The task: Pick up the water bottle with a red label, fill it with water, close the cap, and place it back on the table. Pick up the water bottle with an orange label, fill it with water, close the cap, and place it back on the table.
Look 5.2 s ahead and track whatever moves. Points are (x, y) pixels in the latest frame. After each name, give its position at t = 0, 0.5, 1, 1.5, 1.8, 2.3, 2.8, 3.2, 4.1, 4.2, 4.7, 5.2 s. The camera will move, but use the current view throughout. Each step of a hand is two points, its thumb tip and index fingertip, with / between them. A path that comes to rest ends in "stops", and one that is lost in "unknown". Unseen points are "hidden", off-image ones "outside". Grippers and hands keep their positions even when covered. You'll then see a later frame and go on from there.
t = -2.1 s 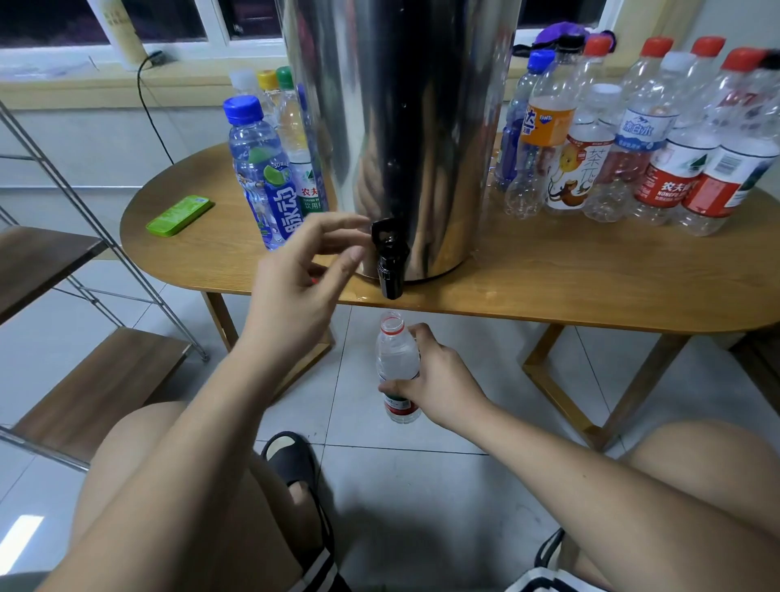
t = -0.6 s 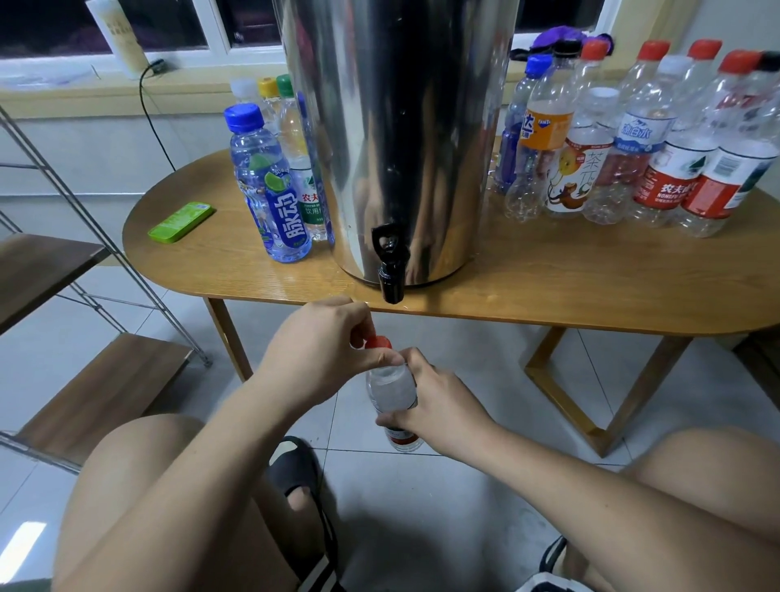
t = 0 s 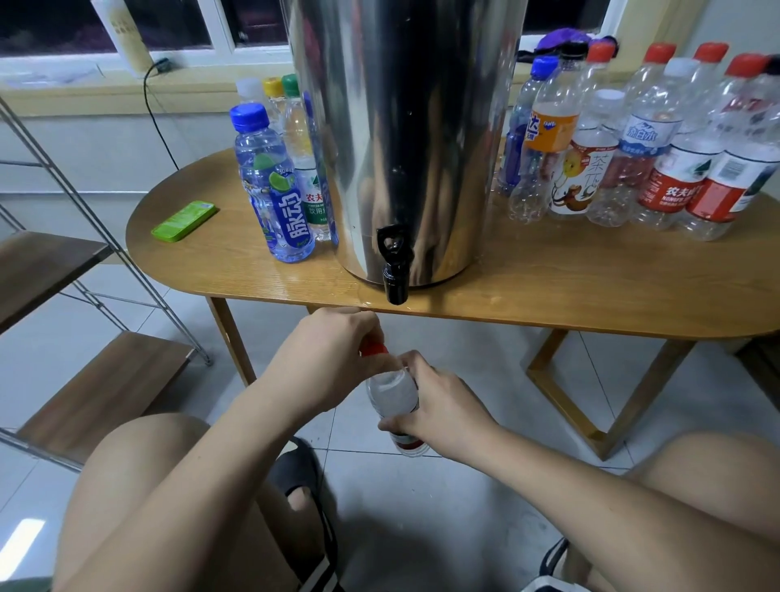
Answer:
clear water bottle with red label: (397, 400) (409, 395) (421, 394) (445, 385) (448, 365) (386, 341) (260, 219) (266, 196) (269, 183) stops
red bottle cap: (373, 348) (389, 340) (396, 342) (433, 328) (453, 296) (397, 280) (225, 117) (235, 110) (242, 101) stops
left hand: (400, 360)/(378, 346) (407, 358)/(374, 349) (412, 344)/(374, 350) (421, 340)/(411, 339) (448, 424)/(442, 353) (402, 388)/(387, 336) (290, 251)/(268, 233) (299, 233)/(263, 207) (352, 335)/(340, 324) (368, 349)/(358, 343) (394, 366)/(388, 352) (391, 365)/(386, 352)
right hand: (378, 424)/(399, 372) (387, 414)/(409, 363) (398, 415)/(409, 355) (422, 410)/(425, 342) (430, 390)/(438, 327) (431, 370)/(437, 326) (435, 357)/(437, 334) (439, 353)/(438, 333) (511, 278)/(513, 268) (528, 246)/(536, 240) (545, 92)/(602, 67) (531, 105)/(576, 86)

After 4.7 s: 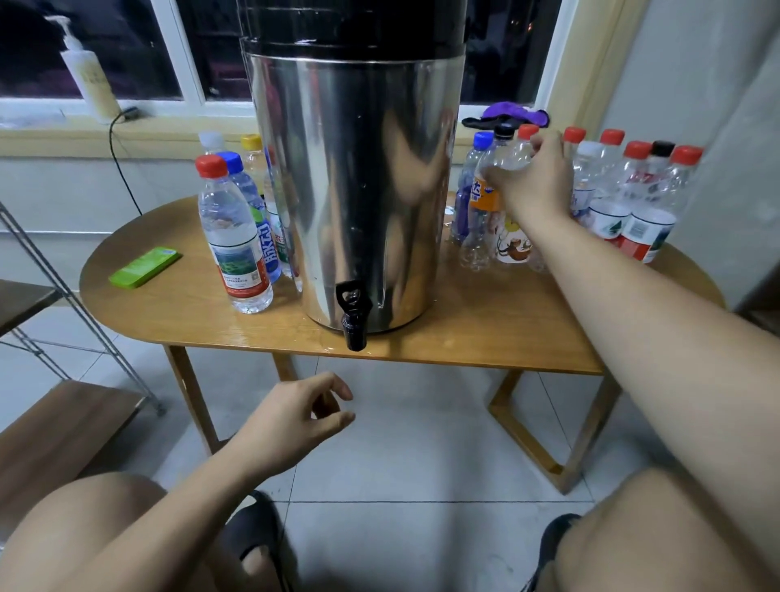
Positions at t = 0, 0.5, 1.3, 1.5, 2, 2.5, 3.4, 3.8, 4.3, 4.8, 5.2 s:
clear bottle with orange label: (485, 201) (486, 202) (409, 431) (408, 470) (404, 468) (407, 443) (395, 439) (395, 438) (396, 436) (382, 424) (372, 417)
black bottle cap: (505, 132) (504, 132) (403, 346) (372, 401) (365, 402) (364, 391) (351, 390) (291, 342) (261, 332) hidden hidden
left hand: (354, 411)/(349, 397) (351, 410)/(347, 397) (355, 397)/(352, 386) (368, 405)/(368, 379) (362, 407)/(376, 390) (363, 408)/(378, 379) (350, 399)/(365, 376) (305, 350)/(297, 332) (280, 331)/(267, 318) (354, 313)/(347, 279) (355, 319)/(348, 306)
right hand: (483, 164)/(527, 146) (473, 173)/(509, 158) (386, 414)/(417, 385) (375, 461)/(389, 419) (370, 464)/(377, 403) (374, 445)/(384, 381) (361, 442)/(372, 380) (364, 438)/(379, 383) (365, 436)/(381, 384) (354, 424)/(374, 378) (347, 415)/(367, 366)

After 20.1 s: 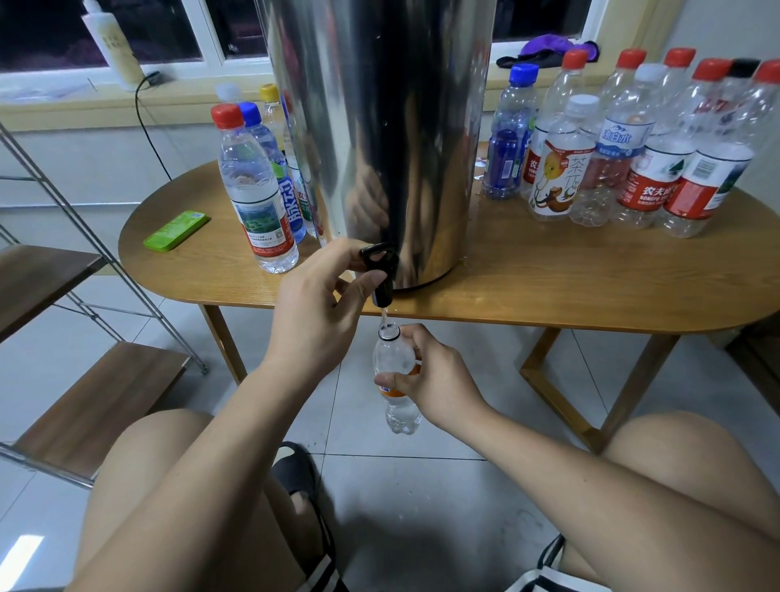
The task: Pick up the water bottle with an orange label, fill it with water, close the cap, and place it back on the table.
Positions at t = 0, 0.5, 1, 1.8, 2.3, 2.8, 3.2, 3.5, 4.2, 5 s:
clear bottle with orange label: (396, 378) (396, 378) (397, 378) (396, 377) (396, 378) (396, 378) (397, 378) (396, 378) (397, 382) (413, 403)
black bottle cap: hidden hidden hidden hidden hidden hidden hidden hidden (291, 290) (400, 349)
left hand: (373, 273)/(374, 259) (374, 273)/(376, 260) (372, 274)/(375, 260) (373, 273)/(375, 261) (372, 275)/(375, 262) (373, 273)/(376, 260) (374, 268)/(373, 248) (321, 247)/(322, 240) (298, 293)/(301, 271) (410, 354)/(399, 340)
right hand: (373, 375)/(395, 335) (373, 376)/(395, 333) (372, 376)/(395, 335) (372, 376)/(395, 334) (374, 377)/(395, 335) (375, 375)/(396, 335) (375, 374)/(397, 333) (373, 377)/(396, 335) (374, 385)/(394, 340) (394, 412)/(405, 360)

